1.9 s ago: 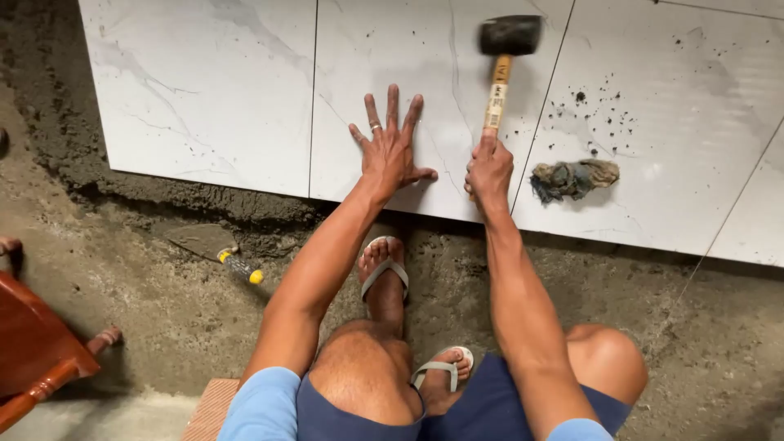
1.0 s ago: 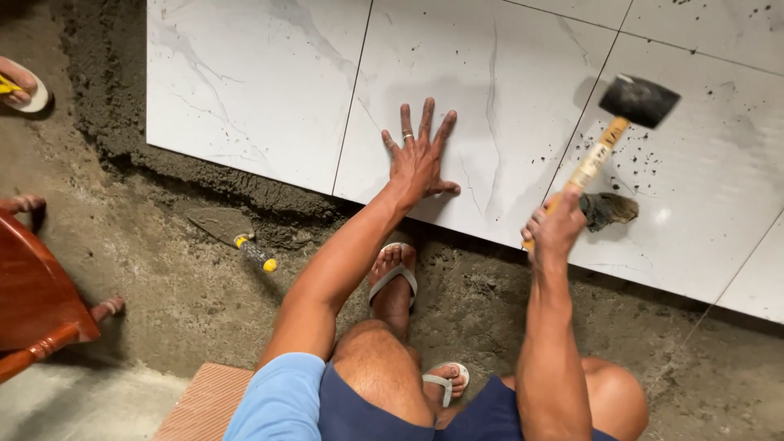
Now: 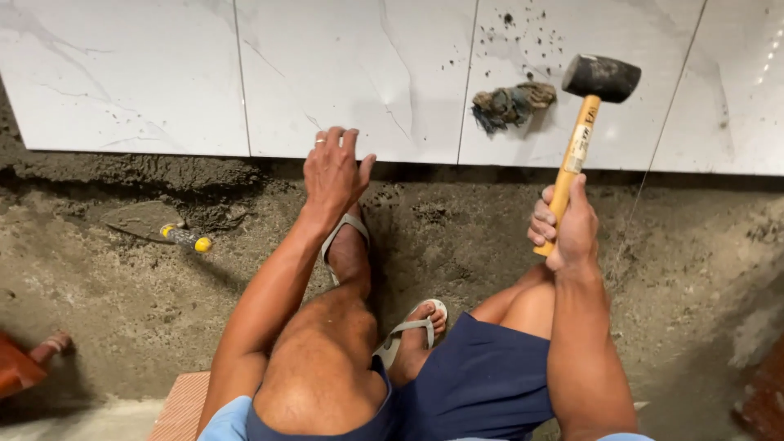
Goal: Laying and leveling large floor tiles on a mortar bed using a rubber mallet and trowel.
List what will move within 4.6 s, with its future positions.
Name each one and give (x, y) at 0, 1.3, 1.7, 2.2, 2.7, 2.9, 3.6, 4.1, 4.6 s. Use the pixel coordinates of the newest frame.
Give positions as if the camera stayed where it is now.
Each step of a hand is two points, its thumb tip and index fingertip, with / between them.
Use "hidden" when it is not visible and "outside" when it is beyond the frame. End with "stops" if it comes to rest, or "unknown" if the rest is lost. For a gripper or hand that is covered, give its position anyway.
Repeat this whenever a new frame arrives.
black rubber mallet with wooden handle: (582, 132) (597, 173) (584, 167) (565, 156) (553, 148) (548, 146) stops
left hand: (372, 157)/(354, 137) (332, 135)/(328, 97) (331, 133)/(330, 97) (333, 138)/(332, 102) (326, 144)/(331, 102) (326, 145)/(330, 103) (330, 143)/(330, 103) (336, 140)/(331, 102) (336, 140)/(332, 102)
right hand: (586, 176)/(547, 197) (602, 215)/(563, 236) (592, 204)/(554, 229) (576, 194)/(540, 219) (566, 186)/(531, 212) (561, 183)/(529, 210) stops

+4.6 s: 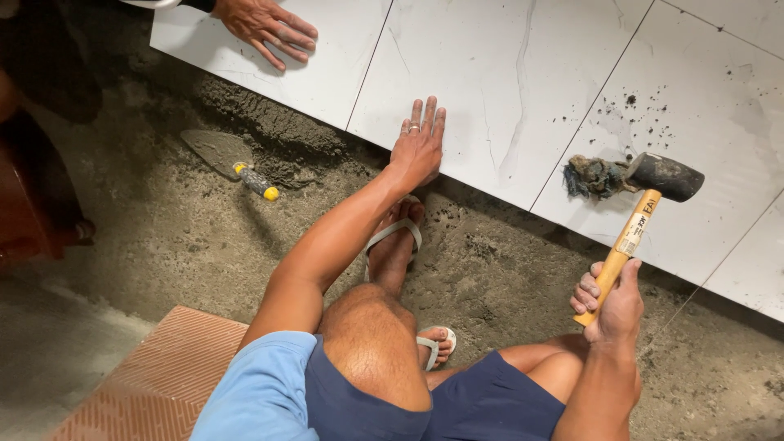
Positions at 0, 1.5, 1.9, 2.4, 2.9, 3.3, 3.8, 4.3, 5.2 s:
black rubber mallet with wooden handle: (638, 222) (641, 224) (634, 222) (651, 240) (654, 254) (654, 250) (700, 285) outside outside
left hand: (430, 143)/(442, 108) (438, 149)/(429, 152) (429, 237)/(438, 236) (418, 226)/(414, 244) (420, 225)/(410, 247) (415, 222)/(411, 241) (382, 212)/(367, 234) (428, 322)/(391, 325) outside
right hand: (640, 260)/(597, 272) (645, 257)/(603, 273) (634, 251)/(602, 279) (654, 281)/(602, 287) (660, 297)/(605, 299) (658, 294)/(604, 296) (697, 322)/(640, 328) outside outside

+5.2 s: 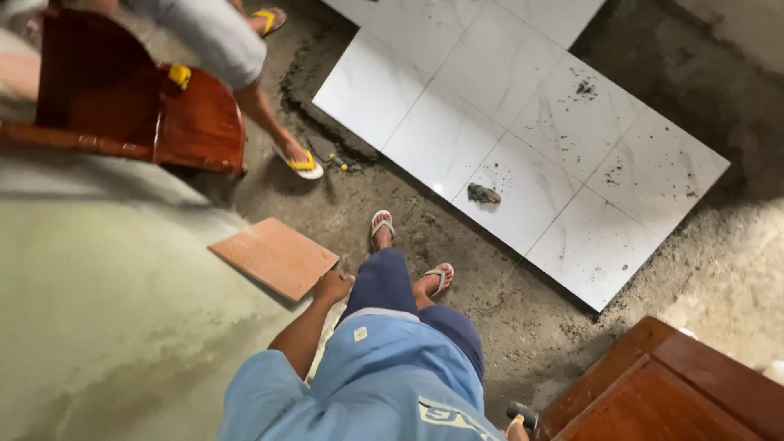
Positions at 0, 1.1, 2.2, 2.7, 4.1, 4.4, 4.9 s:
black rubber mallet with wooden handle: (518, 421) (485, 352) (430, 215) (386, 197) (372, 223) (353, 243) (314, 185)
left hand: (353, 277)/(348, 284) (282, 267)/(281, 276) (228, 211)/(229, 216) (197, 163)/(198, 168) (185, 117)/(183, 119) (170, 94)/(164, 94) outside
right hand: (496, 416)/(502, 413) (487, 348)/(476, 360) (427, 222)/(416, 237) (373, 208)/(363, 218) (367, 229)/(352, 237) (350, 248)/(335, 256) (303, 186)/(284, 188)

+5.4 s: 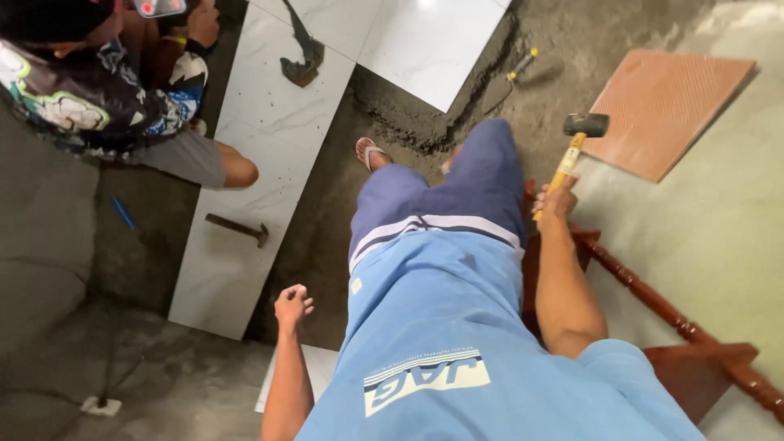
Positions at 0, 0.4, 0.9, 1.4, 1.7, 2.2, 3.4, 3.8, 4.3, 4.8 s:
black rubber mallet with wooden handle: (571, 154) (489, 208) (466, 216) (463, 221) (452, 236) (442, 259) (437, 281) stops
left hand: (305, 285)/(301, 285) (299, 278)/(295, 270) (312, 306)/(303, 305) (309, 333)/(306, 330) (280, 329)/(279, 327) (273, 325)/(273, 322) (270, 327)/(270, 325) (269, 330)/(269, 329) (272, 325)/(273, 320) (276, 322)/(278, 318)
right hand: (575, 174)/(542, 187) (499, 213)/(474, 226) (466, 219)/(458, 238) (458, 225)/(455, 242) (447, 242)/(442, 259) (438, 264)/(430, 280) (437, 285)/(432, 298) stops

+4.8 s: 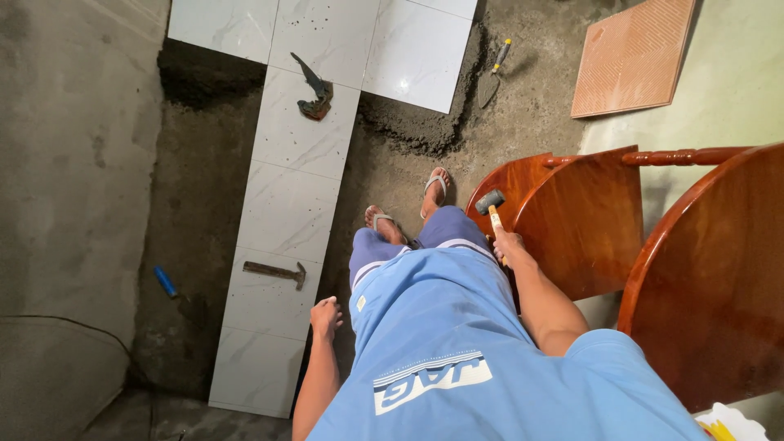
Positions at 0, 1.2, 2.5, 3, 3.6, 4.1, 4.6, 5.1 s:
black rubber mallet with wooden handle: (495, 219) (491, 214) (496, 153) (487, 214) (489, 203) (488, 188) (488, 166) (485, 175)
left hand: (334, 298)/(335, 299) (329, 298)/(331, 305) (331, 203)/(326, 209) (306, 154)/(302, 161) (308, 142)/(303, 150) (312, 154)/(308, 163) stops
right hand: (496, 224)/(493, 245) (493, 220)/(489, 240) (500, 158)/(495, 184) (489, 215)/(489, 239) (489, 208)/(492, 236) (487, 190)/(491, 221) (486, 168)/(487, 203) (483, 175)/(486, 210)

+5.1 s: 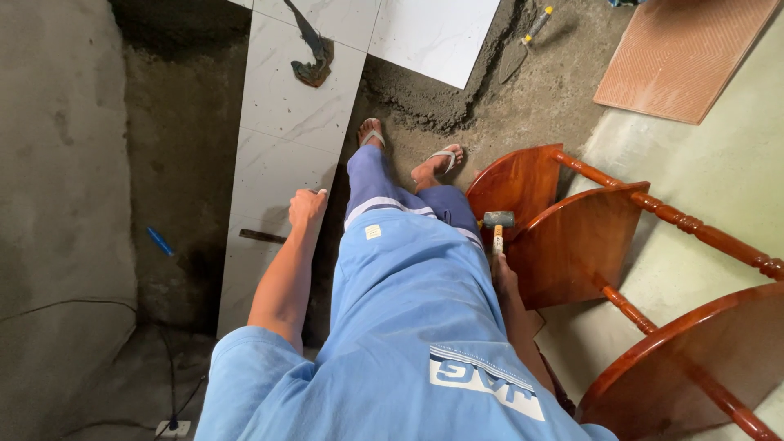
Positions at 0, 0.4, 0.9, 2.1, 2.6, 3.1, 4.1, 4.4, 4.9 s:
black rubber mallet with wooden handle: (497, 238) (493, 236) (494, 239) (510, 220) (530, 193) (522, 196) (482, 238) (480, 254) (471, 266)
left hand: (326, 193)/(320, 198) (325, 196)/(319, 201) (326, 198)/(320, 201) (348, 218)/(339, 214) (362, 250)/(370, 272) (370, 288)/(376, 295) (311, 310)/(311, 313) (308, 325)/(308, 330) (307, 310)/(302, 308)
right hand: (496, 247)/(492, 265) (496, 247)/(494, 265) (499, 253)/(482, 270) (516, 227)/(501, 246) (536, 193)/(523, 215) (526, 198)/(514, 217) (488, 243)/(476, 261) (484, 259)/(474, 273) (473, 269)/(462, 284)

